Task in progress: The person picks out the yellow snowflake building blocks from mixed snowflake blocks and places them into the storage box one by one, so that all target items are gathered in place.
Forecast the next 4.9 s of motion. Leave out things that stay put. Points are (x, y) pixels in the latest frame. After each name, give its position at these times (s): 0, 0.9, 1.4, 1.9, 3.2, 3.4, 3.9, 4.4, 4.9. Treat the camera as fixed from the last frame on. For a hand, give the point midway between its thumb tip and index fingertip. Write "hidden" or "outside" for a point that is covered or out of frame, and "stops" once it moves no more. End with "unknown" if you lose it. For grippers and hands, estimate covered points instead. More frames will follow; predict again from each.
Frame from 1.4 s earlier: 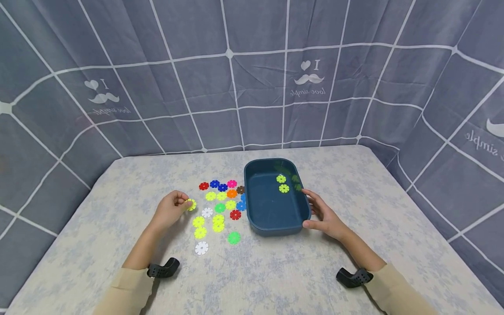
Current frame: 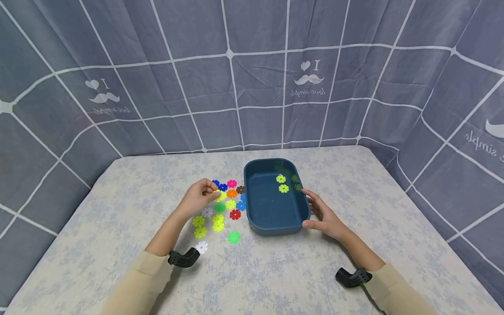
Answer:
yellow snowflake block: (218, 195) (235, 192) (244, 192) (259, 191) (284, 189) (287, 186) (290, 177) (289, 181) (288, 191)
left hand: (215, 193) (232, 190) (240, 190) (256, 189) (281, 185) (284, 183) (288, 174) (287, 178) (285, 189)

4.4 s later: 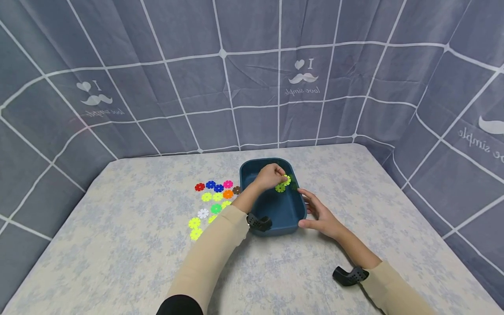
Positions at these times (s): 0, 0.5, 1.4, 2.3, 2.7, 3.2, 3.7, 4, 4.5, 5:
yellow snowflake block: (285, 180) (284, 191) (283, 197) stops
left hand: (283, 177) (281, 188) (280, 197) (278, 195) (279, 192) (281, 182) (274, 180) (269, 182) (251, 187) (235, 196)

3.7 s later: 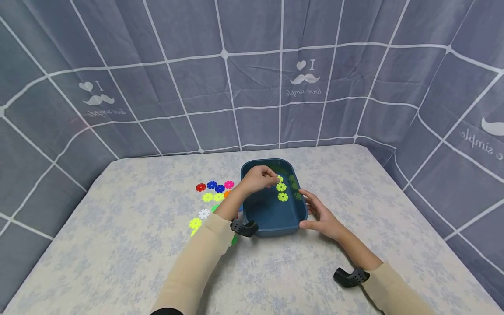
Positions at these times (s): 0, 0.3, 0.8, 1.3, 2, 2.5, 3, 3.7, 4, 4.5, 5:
left hand: (275, 181) (271, 183) (252, 187) (236, 197) (215, 208) (203, 214) (193, 217) (192, 223) (192, 223) (190, 220) (190, 218)

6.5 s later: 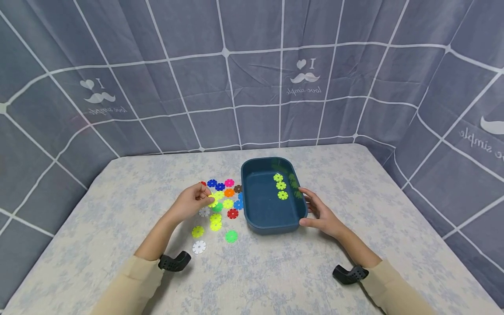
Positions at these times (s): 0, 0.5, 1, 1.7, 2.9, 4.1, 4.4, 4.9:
yellow snowflake block: (213, 201) (225, 195) (235, 191) (251, 190) (276, 194) (285, 199) (286, 203) (286, 206)
left hand: (209, 199) (221, 193) (232, 189) (247, 188) (274, 191) (281, 197) (282, 200) (284, 204)

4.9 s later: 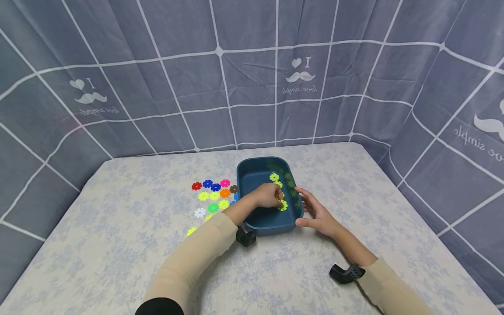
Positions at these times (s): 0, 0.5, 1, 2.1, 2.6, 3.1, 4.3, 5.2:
left hand: (280, 204) (281, 203) (281, 203) (278, 196) (276, 194) (270, 195) (239, 197) (224, 207)

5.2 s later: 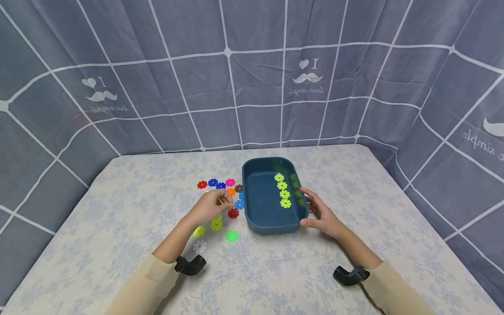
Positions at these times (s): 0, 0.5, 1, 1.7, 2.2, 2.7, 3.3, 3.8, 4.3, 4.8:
left hand: (230, 206) (219, 212) (207, 217) (197, 222) (197, 227) (197, 231) (198, 231) (197, 228) (197, 225) (196, 223)

